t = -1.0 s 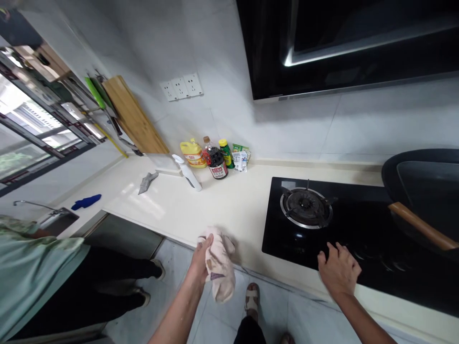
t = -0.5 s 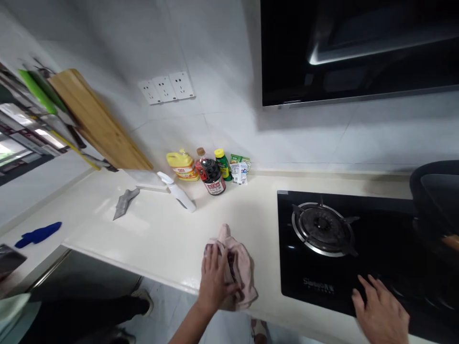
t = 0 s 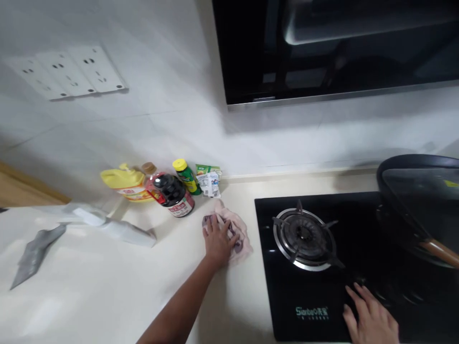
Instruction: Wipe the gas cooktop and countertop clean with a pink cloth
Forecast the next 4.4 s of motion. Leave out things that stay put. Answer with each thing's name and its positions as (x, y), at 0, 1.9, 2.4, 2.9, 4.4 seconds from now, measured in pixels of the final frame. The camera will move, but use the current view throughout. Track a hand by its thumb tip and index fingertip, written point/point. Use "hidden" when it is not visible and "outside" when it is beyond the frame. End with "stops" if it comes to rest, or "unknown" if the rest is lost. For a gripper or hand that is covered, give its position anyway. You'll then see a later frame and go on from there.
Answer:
pink cloth: (229, 233) (325, 198) (293, 189) (270, 194) (283, 290)
left hand: (235, 234)/(229, 221) (327, 219)/(334, 200) (295, 203)/(299, 185) (276, 205)/(275, 189) outside/(310, 312)

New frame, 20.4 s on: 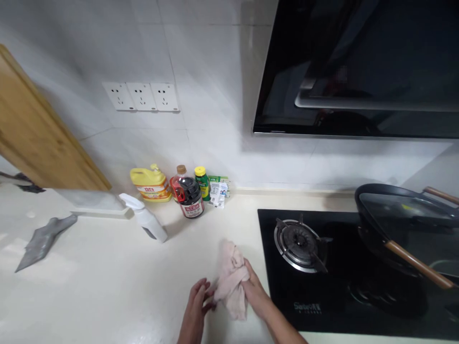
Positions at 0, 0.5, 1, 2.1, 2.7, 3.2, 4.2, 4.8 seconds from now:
pink cloth: (231, 280) (238, 266) (240, 223) (237, 279) (224, 238) (195, 267) (224, 290) (168, 330)
left hand: (204, 283)/(206, 281) (244, 272)/(240, 254) (251, 223)/(248, 216) (247, 289)/(246, 258) (227, 236)/(226, 223) (192, 266)/(194, 250) (240, 296)/(239, 274) (171, 326)/(169, 302)
right hand: (237, 278)/(235, 257) (282, 287)/(278, 273) (281, 286)/(276, 272) (281, 289)/(279, 275) (283, 292)/(281, 276) (285, 292)/(283, 278) stops

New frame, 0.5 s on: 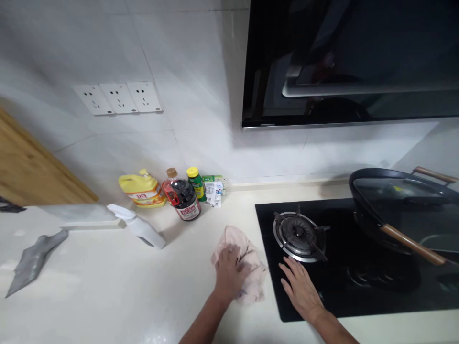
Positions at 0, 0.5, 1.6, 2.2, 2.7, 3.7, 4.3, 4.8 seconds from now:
pink cloth: (240, 265) (238, 221) (240, 277) (223, 238) (196, 270) (227, 291) (173, 338) hidden
left hand: (246, 271)/(240, 253) (249, 220)/(246, 213) (250, 287)/(247, 255) (226, 235)/(225, 223) (193, 270)/(194, 254) (243, 295)/(241, 273) (176, 333)/(172, 309) unknown

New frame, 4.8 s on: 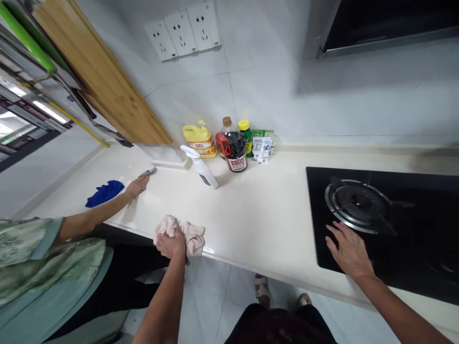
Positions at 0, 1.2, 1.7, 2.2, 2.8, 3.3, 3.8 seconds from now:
pink cloth: hidden hidden hidden (325, 325) (249, 242) (243, 217) (299, 257)

